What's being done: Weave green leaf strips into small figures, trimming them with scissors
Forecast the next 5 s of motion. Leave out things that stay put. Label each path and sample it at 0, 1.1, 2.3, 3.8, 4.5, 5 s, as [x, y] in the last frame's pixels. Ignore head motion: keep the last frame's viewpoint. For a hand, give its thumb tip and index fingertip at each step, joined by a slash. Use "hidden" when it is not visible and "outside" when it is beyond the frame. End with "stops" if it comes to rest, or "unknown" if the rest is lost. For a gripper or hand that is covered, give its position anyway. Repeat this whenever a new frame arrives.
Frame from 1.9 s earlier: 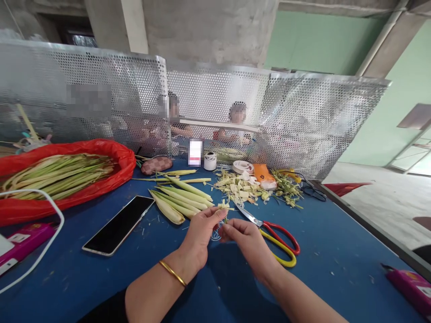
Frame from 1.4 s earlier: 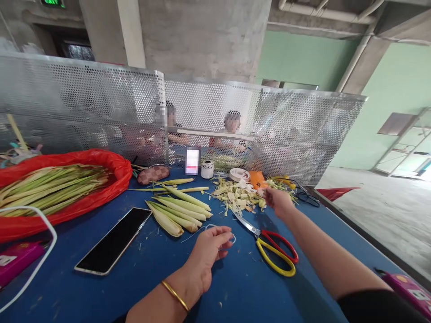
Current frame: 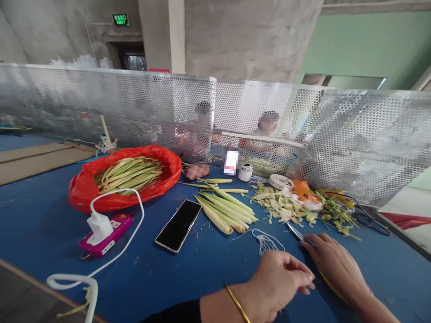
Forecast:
broad tapered green husk leaf: hidden [253, 196] [258, 217] [272, 208] [269, 219] [266, 219]
left hand: [311, 277]/[313, 278] [251, 217]/[250, 213] [259, 219]/[262, 216] [264, 238]/[269, 236] [268, 240]/[278, 236] [262, 240]/[274, 239]
right hand: [305, 240]/[304, 240] [262, 209]/[259, 214] [260, 223]/[259, 233] [265, 225]/[275, 235] [264, 225]/[274, 234] [269, 223]/[271, 231]

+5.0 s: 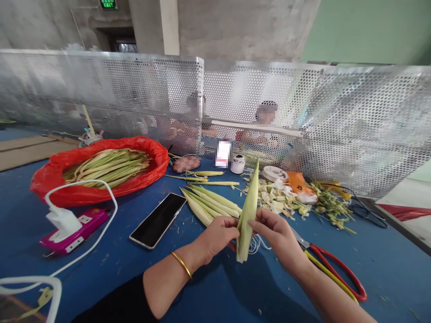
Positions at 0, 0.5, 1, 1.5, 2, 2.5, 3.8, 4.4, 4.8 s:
scissors with red and yellow handles: [321, 258] [321, 258] [321, 258] [321, 258] [321, 258] [321, 258] [318, 256] [321, 244] [305, 256]
broad tapered green husk leaf: [248, 214] [259, 208] [256, 206] [229, 201] [233, 198] [234, 209] [250, 214] [247, 211] [252, 222]
curled pale green husk piece: hidden hidden hidden [266, 200] [244, 196] stops
left hand: [242, 237]/[256, 236] [241, 228]/[241, 232] [234, 225]/[239, 230] [226, 212]/[229, 217] [235, 212]/[234, 214] [245, 226]/[243, 233] [263, 210]/[255, 216] [257, 206]/[254, 210] [265, 213]/[262, 218]
right hand: [249, 218]/[252, 227] [237, 226]/[244, 223] [242, 226]/[244, 221] [264, 210]/[263, 212] [237, 224]/[239, 226] [256, 218]/[258, 230] [325, 261]/[311, 244] [297, 243]/[293, 226] [286, 250]/[281, 238]

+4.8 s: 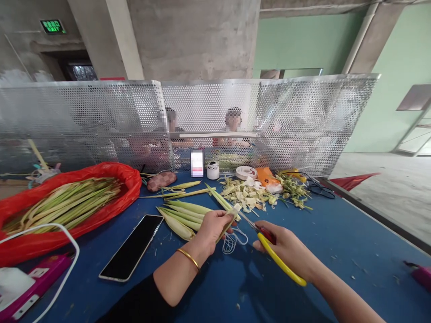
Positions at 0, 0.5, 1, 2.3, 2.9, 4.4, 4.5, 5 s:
scissors with red and yellow handles: [267, 244] [266, 243] [265, 244] [277, 233] stops
broad tapered green husk leaf: [226, 225] [225, 227] [224, 226] [198, 270] [194, 275] [227, 253] [226, 261] [238, 258]
left hand: [236, 214]/[235, 219] [236, 215]/[236, 219] [235, 216]/[235, 219] [209, 222]/[212, 225] [216, 221]/[211, 226] [228, 236]/[221, 225] [231, 239]/[221, 226] [217, 234]/[226, 229]
right hand: [255, 243]/[252, 233] [252, 242]/[254, 241] [252, 241]/[251, 238] [231, 214]/[230, 214] [207, 220]/[213, 225] [224, 243]/[230, 245] [225, 248]/[232, 254] [231, 234]/[242, 245]

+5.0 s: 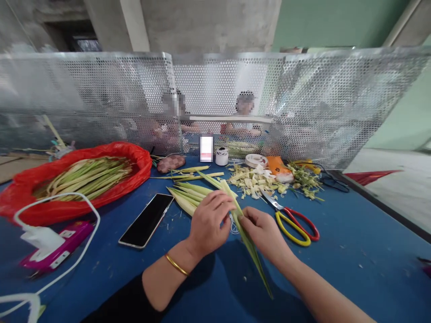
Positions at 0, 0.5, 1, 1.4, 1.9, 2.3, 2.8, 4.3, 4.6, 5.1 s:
broad tapered green husk leaf: [246, 237] [238, 226] [237, 234] [234, 238] [231, 238] [230, 238] [231, 238] [231, 244] [223, 242] [230, 246]
left hand: [227, 214]/[237, 210] [229, 218]/[228, 216] [233, 213]/[230, 219] [238, 216]/[236, 215] [237, 217]/[235, 219] [237, 219]/[236, 222] [236, 220]/[236, 224] [234, 221]/[236, 224] [232, 215]/[230, 224] [236, 221]/[233, 228]
right hand: [240, 215]/[251, 226] [236, 219]/[240, 231] [240, 216]/[243, 221] [236, 214]/[238, 222] [236, 218]/[239, 225] [238, 223]/[243, 230] [239, 223]/[246, 232] [237, 215]/[243, 224] [236, 220]/[243, 232] [241, 211]/[247, 223]

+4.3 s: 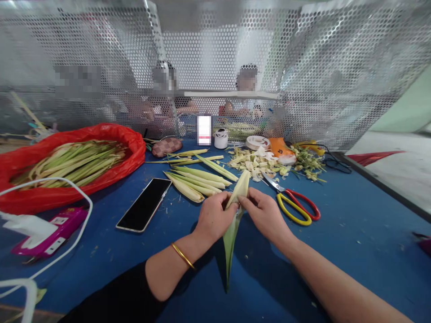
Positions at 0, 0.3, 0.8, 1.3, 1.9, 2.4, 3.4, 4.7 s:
broad tapered green husk leaf: [232, 226] [224, 225] [231, 228] [218, 239] [219, 244] [217, 240] [225, 207] [226, 210]
narrow green leaf strip: hidden hidden hidden hidden hidden hidden [256, 190] [274, 221]
left hand: [235, 204]/[236, 207] [232, 198]/[230, 207] [237, 204]/[234, 211] [230, 197]/[232, 202] [237, 200]/[237, 207] [229, 192]/[228, 200] [231, 192]/[230, 202] [234, 193]/[229, 204]
right hand: [238, 198]/[244, 207] [237, 203]/[244, 214] [242, 194]/[248, 206] [236, 202]/[241, 215] [242, 197]/[252, 210] [229, 206]/[235, 214] [246, 196]/[240, 199] [267, 192]/[274, 202]

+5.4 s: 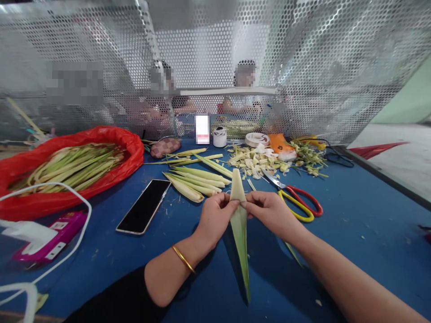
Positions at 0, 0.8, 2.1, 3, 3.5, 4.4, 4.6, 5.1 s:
broad tapered green husk leaf: [239, 227] [237, 227] [236, 231] [233, 229] [232, 240] [226, 244] stops
left hand: [241, 200]/[238, 205] [239, 202]/[238, 208] [237, 205]/[233, 206] [241, 206]/[240, 208] [238, 202]/[239, 206] [236, 202]/[239, 207] [233, 199]/[233, 206] [226, 189]/[227, 195]
right hand: [241, 203]/[247, 212] [243, 205]/[252, 215] [242, 208]/[251, 214] [243, 198]/[245, 212] [241, 205]/[243, 217] [242, 201]/[251, 213] [243, 199]/[249, 212] [225, 225]/[230, 227]

